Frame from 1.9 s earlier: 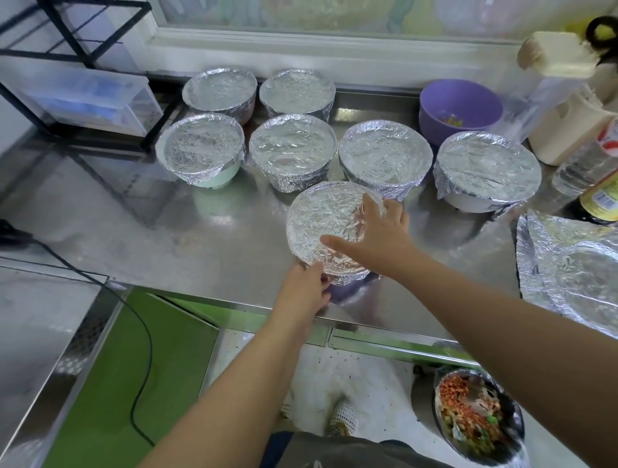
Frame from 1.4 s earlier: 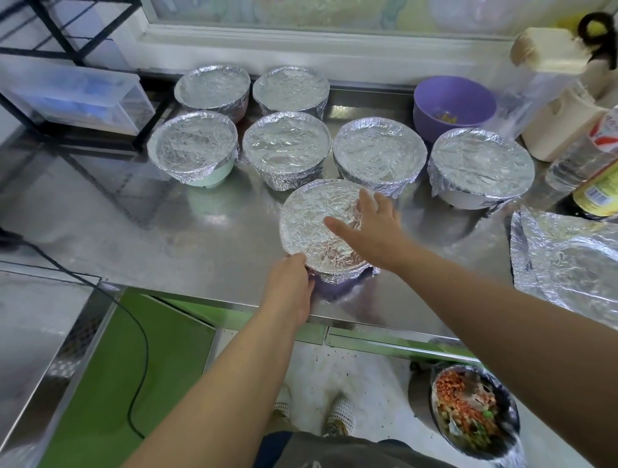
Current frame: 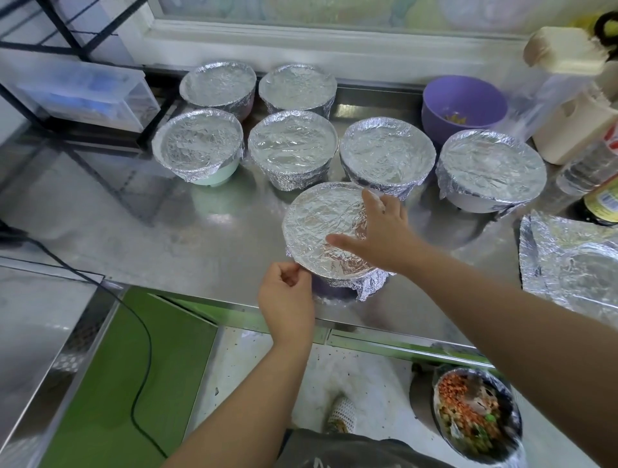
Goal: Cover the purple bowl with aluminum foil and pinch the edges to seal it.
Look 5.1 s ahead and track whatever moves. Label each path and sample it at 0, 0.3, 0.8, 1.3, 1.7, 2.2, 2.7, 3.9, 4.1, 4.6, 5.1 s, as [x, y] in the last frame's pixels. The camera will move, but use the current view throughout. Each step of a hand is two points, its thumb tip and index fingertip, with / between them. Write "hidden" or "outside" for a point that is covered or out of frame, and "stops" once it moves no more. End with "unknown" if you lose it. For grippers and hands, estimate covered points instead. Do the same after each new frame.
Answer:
foil-covered purple bowl: [334, 234] [333, 236] [336, 236] [345, 242] [345, 241] [343, 242] [347, 241] [346, 237] stops
left hand: [306, 268]/[305, 269] [304, 265]/[309, 264] [302, 256]/[301, 252] [293, 270]/[290, 258] [311, 258]/[306, 256] [306, 254]/[319, 252] [298, 230]/[314, 230] [324, 270]/[337, 257] [317, 267]/[330, 253] [370, 296]/[328, 278] [329, 296]/[332, 288]
right hand: [326, 240]/[366, 191] [324, 240]/[367, 196] [322, 242]/[369, 200] [322, 235]/[363, 185] [316, 244]/[358, 188] [310, 241]/[356, 190] [345, 240]/[385, 197] [336, 240]/[373, 196] [338, 238]/[377, 195] [314, 259]/[344, 184] [314, 262]/[343, 186]

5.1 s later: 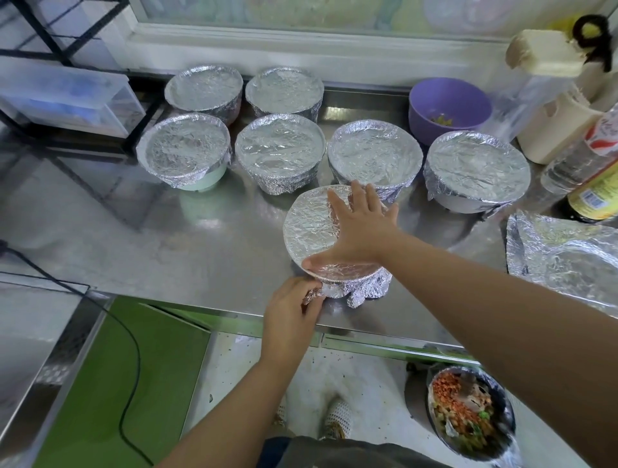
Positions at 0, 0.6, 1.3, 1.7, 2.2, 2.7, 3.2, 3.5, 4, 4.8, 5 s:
left hand: [320, 300]/[323, 292] [314, 287]/[313, 288] [308, 266]/[311, 266] [306, 265]/[273, 244] [311, 263]/[312, 230] [310, 264]/[312, 232] [349, 288]/[341, 264] [322, 275]/[312, 256] [299, 263]/[275, 231] [279, 223]/[304, 218] [260, 233]/[264, 230]
right hand: [304, 267]/[331, 189] [305, 267]/[334, 189] [305, 267]/[334, 190] [315, 276]/[330, 198] [329, 273]/[320, 265] [320, 272]/[320, 258] [347, 206]/[351, 185] [348, 206]/[360, 183] [338, 204]/[348, 180] [337, 205]/[348, 184] [333, 214]/[352, 188]

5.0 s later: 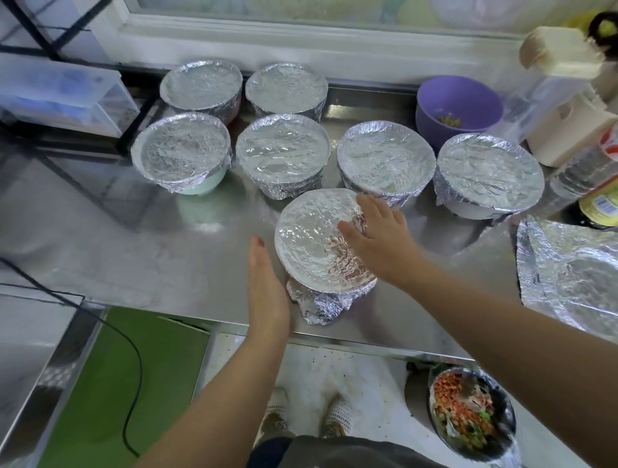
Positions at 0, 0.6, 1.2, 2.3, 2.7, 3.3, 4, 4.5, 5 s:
left hand: [264, 243]/[267, 237] [320, 306]/[302, 287] [312, 305]/[287, 285] [298, 311]/[301, 303] [286, 295]/[297, 288] [283, 282]/[278, 280] [284, 260]/[276, 243] [273, 247]/[272, 235] [278, 236]/[287, 226]
right hand: [340, 223]/[359, 194] [299, 271]/[333, 194] [321, 312]/[309, 246] [314, 288]/[310, 293] [315, 287]/[299, 285] [310, 264]/[304, 234] [335, 210]/[343, 191] [338, 217]/[347, 200] [337, 214]/[342, 202]

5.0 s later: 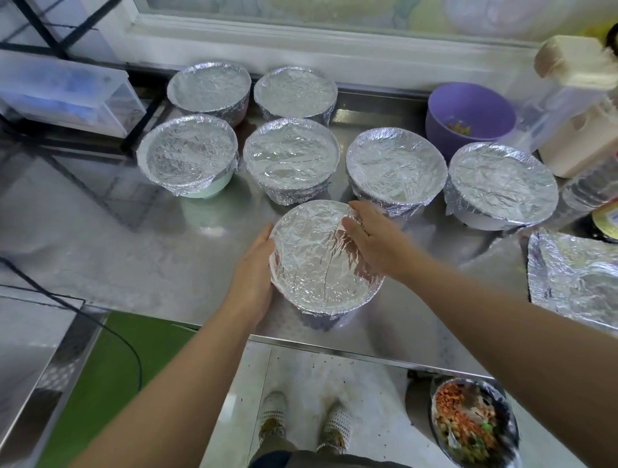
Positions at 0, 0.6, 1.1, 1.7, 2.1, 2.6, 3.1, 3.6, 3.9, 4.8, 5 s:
foil-covered purple bowl: [326, 260] [330, 265] [327, 267] [329, 268] [332, 268] [331, 270] [330, 271] [330, 264] [329, 262] [342, 260] [353, 260]
left hand: [285, 243]/[295, 234] [264, 237]/[287, 235] [291, 226]/[309, 233] [339, 248]/[337, 219] [298, 231]/[281, 206] [286, 227]/[288, 214] [341, 248]/[339, 216] [270, 269]/[249, 253] [282, 275]/[277, 256] [293, 259]/[306, 248] [301, 244]/[312, 228]
right hand: [346, 222]/[350, 209] [347, 215]/[344, 220] [366, 228]/[349, 230] [363, 259]/[384, 239] [409, 227]/[401, 214] [383, 238]/[381, 223] [372, 229]/[358, 226] [389, 234]/[377, 231] [377, 230]/[360, 220] [399, 233]/[376, 231] [407, 250]/[386, 238]

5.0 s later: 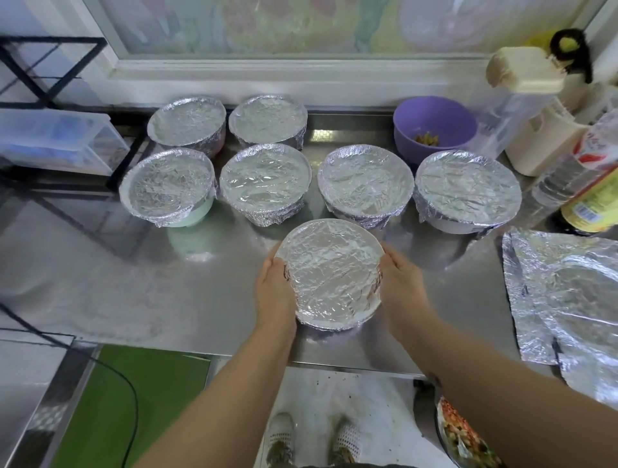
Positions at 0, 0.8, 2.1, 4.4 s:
foil-covered purple bowl: [330, 274] [334, 275] [349, 93] [346, 129]
purple bowl with food pieces: [434, 129] [434, 129] [434, 129] [437, 105]
left hand: [280, 263]/[289, 247] [289, 240]/[298, 230] [324, 91]/[318, 82] [320, 144]/[320, 128]
right hand: [382, 260]/[360, 250] [370, 234]/[364, 254] [381, 83]/[376, 86] [417, 133]/[404, 131]

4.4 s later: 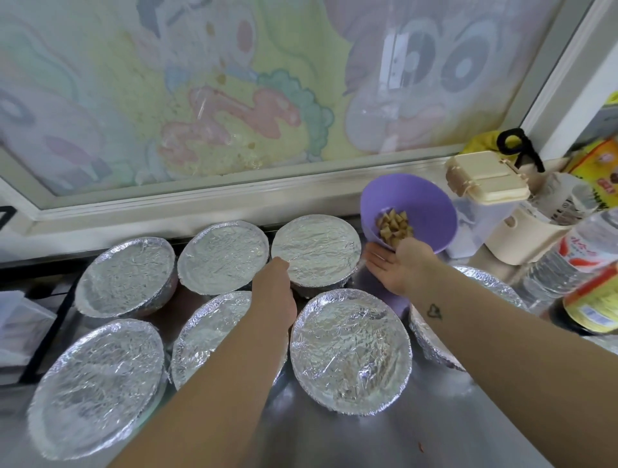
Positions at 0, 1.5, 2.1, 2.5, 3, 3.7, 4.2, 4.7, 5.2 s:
purple bowl with food pieces: [408, 216] outside outside outside outside hidden hidden hidden hidden
aluminum foil sheet: [611, 399] [611, 399] [605, 391] [617, 388] outside outside outside outside outside
left hand: [291, 277]/[287, 262] outside outside outside outside outside outside outside/[390, 439] outside
right hand: [394, 249]/[378, 243] [515, 462]/[511, 465] [600, 454]/[583, 443] outside outside outside outside outside/[427, 436] outside/[378, 450]

